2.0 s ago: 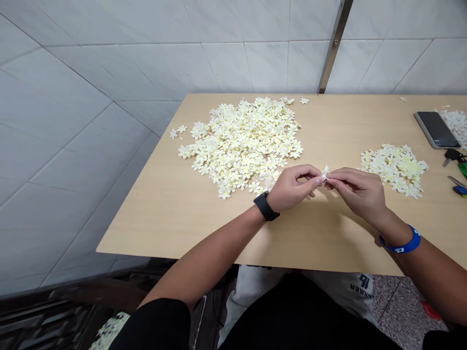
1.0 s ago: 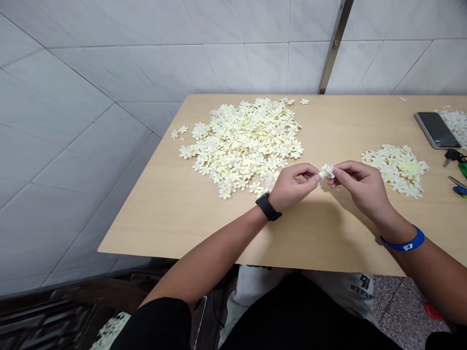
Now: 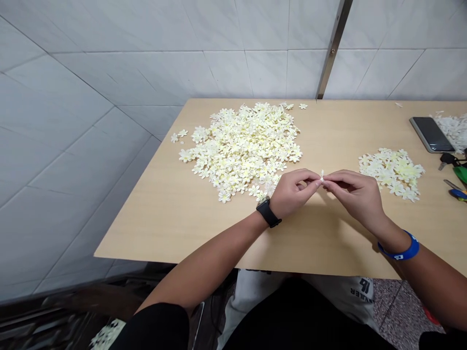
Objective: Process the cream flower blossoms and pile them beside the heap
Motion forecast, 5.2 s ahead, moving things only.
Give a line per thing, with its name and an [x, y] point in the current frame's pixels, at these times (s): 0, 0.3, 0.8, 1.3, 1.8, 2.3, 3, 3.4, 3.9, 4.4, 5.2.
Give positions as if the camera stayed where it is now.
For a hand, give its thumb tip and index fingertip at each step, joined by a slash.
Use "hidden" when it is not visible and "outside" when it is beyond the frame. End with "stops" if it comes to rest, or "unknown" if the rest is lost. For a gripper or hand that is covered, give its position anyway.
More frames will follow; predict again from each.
left hand: [322, 182]/[324, 185] [324, 183]/[325, 186] [317, 177]/[315, 182] [324, 181]/[322, 186] [325, 182]/[323, 187] [318, 180]/[315, 183] [321, 180]/[319, 184] [327, 182]/[323, 188] [322, 181]/[319, 185] [319, 181]/[316, 185] [315, 187]/[312, 188]
right hand: [325, 182]/[322, 182] [328, 179]/[325, 182] [381, 158]/[378, 160] [323, 183]/[317, 184] [324, 182]/[321, 185] [333, 172]/[332, 176] [327, 181]/[324, 178] [323, 183]/[322, 183] [329, 178]/[329, 180] [333, 174]/[333, 178] [336, 174]/[336, 178]

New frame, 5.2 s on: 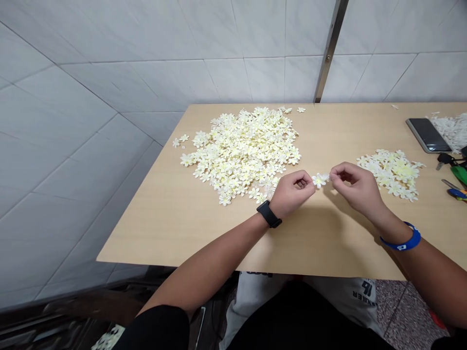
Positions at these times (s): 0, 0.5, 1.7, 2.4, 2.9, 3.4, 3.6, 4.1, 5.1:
left hand: [314, 188]/[311, 189] [315, 188]/[311, 190] [313, 181]/[310, 186] [320, 182]/[320, 187] [321, 183]/[320, 189] [320, 183]/[320, 189] [317, 184]/[316, 188] [311, 185]/[307, 188] [313, 191]/[310, 193]
right hand: [334, 175]/[334, 179] [332, 176]/[332, 180] [380, 157]/[380, 158] [318, 184]/[318, 184] [319, 185]/[318, 186] [318, 185]/[318, 186] [320, 181]/[319, 184] [319, 184]/[320, 188] [329, 171]/[332, 177]

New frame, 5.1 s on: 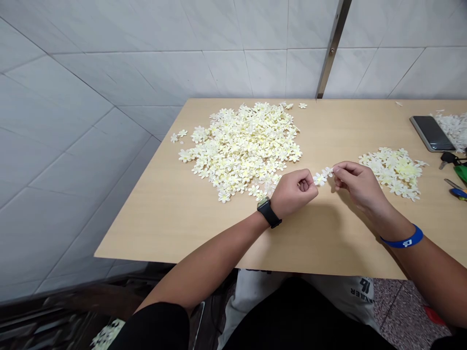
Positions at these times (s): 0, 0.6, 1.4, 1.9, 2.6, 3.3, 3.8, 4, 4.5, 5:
cream flower blossom: [328, 172] [367, 149] hidden hidden hidden hidden hidden hidden hidden hidden
left hand: [313, 189]/[310, 191] [315, 183]/[311, 186] [321, 181]/[323, 186] [321, 181]/[320, 187] [311, 184]/[307, 185] [316, 178]/[314, 183] [322, 181]/[323, 187] [322, 181]/[324, 187] [321, 183]/[321, 187] [314, 181]/[311, 184]
right hand: [330, 169]/[333, 175] [374, 154]/[371, 157] [321, 184]/[319, 185] [323, 182]/[320, 188] [336, 166]/[337, 172] [332, 175]/[330, 176] [321, 185]/[318, 185] [322, 185]/[319, 185] [319, 186]/[319, 183] [331, 170]/[332, 175]

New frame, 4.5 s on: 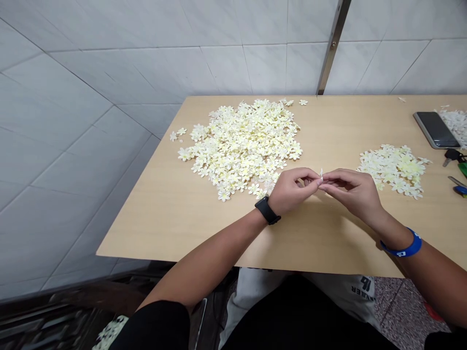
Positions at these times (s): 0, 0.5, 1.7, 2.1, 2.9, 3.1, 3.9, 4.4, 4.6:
left hand: [322, 181]/[322, 186] [314, 179]/[312, 183] [322, 179]/[321, 185] [322, 180]/[322, 187] stops
right hand: [320, 184]/[320, 181] [333, 168]/[333, 174] [324, 181]/[322, 182] [321, 183]/[321, 185] [321, 184]/[322, 186] [322, 184]/[321, 187] [325, 186]/[321, 187] [328, 183]/[323, 187] [328, 183]/[323, 189]

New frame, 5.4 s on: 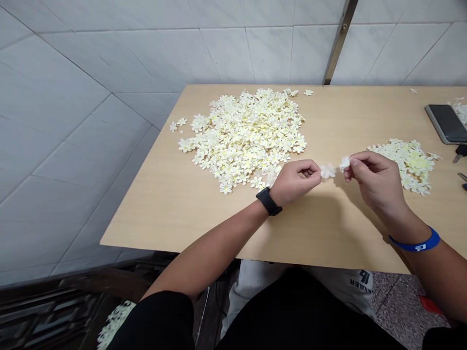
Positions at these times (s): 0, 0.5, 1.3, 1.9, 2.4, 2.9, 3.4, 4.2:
left hand: [321, 177]/[318, 181] [319, 170]/[320, 175] [330, 173]/[326, 183] [329, 176]/[327, 183] [324, 174]/[328, 181] [321, 177]/[328, 183] [333, 176]/[326, 179] [321, 178]/[321, 184]
right hand: [348, 162]/[348, 167] [398, 143]/[401, 148] [330, 177]/[325, 178] [329, 179]/[325, 180] [329, 179]/[326, 178] [331, 176]/[328, 178] [330, 172]/[335, 174] [414, 156]/[400, 145]

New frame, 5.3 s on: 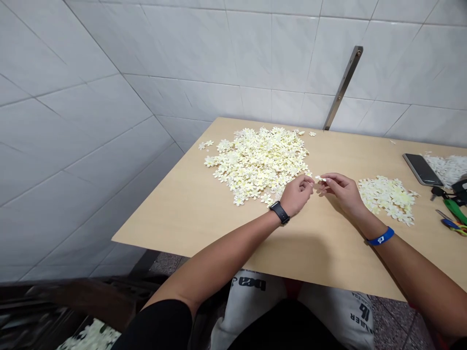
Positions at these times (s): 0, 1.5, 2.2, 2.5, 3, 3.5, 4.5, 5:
cream flower blossom stack: [319, 180] [318, 187] [321, 191] [319, 189] [317, 189] [320, 190] stops
left hand: [313, 185]/[314, 185] [322, 190]/[319, 188] [327, 189]/[319, 190] [323, 195]/[320, 193] [316, 191]/[318, 193] [322, 188]/[321, 190] [325, 196]/[322, 195] [322, 194]/[321, 194]
right hand: [324, 180]/[322, 179] [320, 187]/[322, 189] [325, 188]/[319, 188] [324, 190]/[317, 189] [318, 190]/[321, 192] [321, 186]/[321, 189] [318, 192]/[322, 192] [318, 191]/[322, 193]

